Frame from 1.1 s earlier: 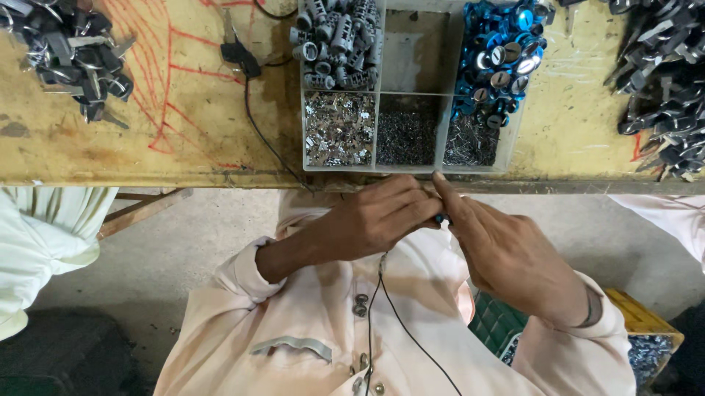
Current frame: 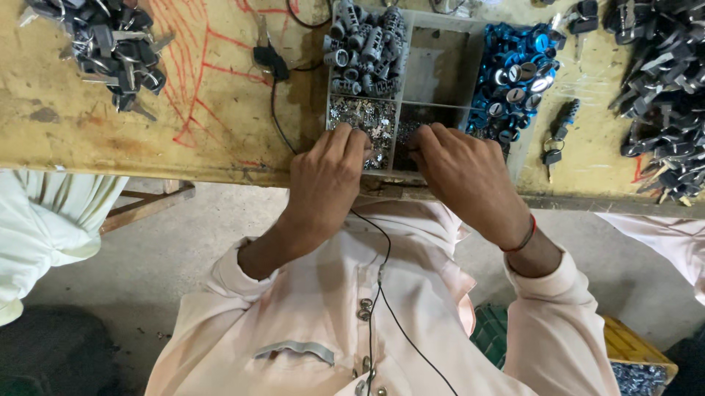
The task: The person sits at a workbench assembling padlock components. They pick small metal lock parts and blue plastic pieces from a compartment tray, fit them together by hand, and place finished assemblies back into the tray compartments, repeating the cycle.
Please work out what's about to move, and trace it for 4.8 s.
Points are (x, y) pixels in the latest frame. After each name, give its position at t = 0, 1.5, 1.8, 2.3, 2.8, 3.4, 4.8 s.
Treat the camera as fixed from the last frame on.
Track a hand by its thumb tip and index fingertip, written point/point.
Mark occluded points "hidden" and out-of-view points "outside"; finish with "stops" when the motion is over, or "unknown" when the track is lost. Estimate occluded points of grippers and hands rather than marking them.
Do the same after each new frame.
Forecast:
small round black lock insert: hidden hidden (438, 171) (436, 180) (427, 184) (431, 178) (435, 187)
left hand: (369, 154)/(359, 150) (374, 159)/(373, 152) (421, 172)/(427, 160) (424, 182)/(431, 170) (421, 185)/(421, 176) (425, 181)/(424, 173) (421, 191)/(425, 184)
right hand: (415, 159)/(423, 150) (439, 164)/(439, 159) (440, 183)/(440, 177) (440, 183)/(436, 180) (454, 179)/(460, 170) (494, 154)/(502, 149) (435, 191)/(444, 185)

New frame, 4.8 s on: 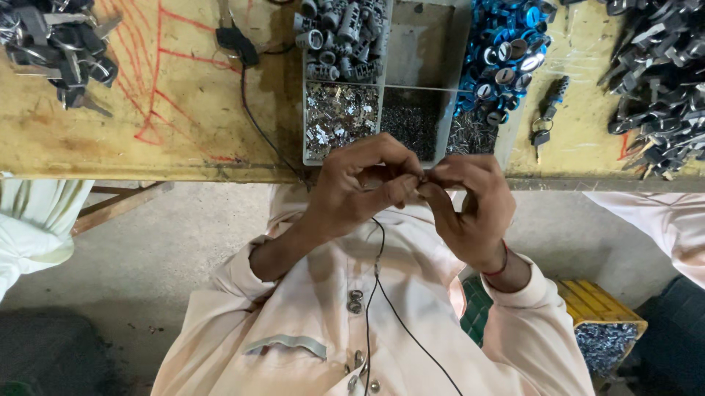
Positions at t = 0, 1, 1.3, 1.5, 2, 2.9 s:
small round black lock insert: (424, 177) (413, 170) (405, 172) (405, 182) (418, 191) (425, 192)
left hand: (410, 182)/(413, 173) (395, 183)/(392, 176) (400, 184)/(391, 180) (406, 193)/(396, 189) (409, 192)/(398, 192) (408, 196)/(408, 191)
right hand: (424, 180)/(434, 174) (416, 172)/(413, 153) (421, 177)/(415, 163) (422, 190)/(416, 177) (426, 189)/(423, 177) (437, 184)/(426, 175)

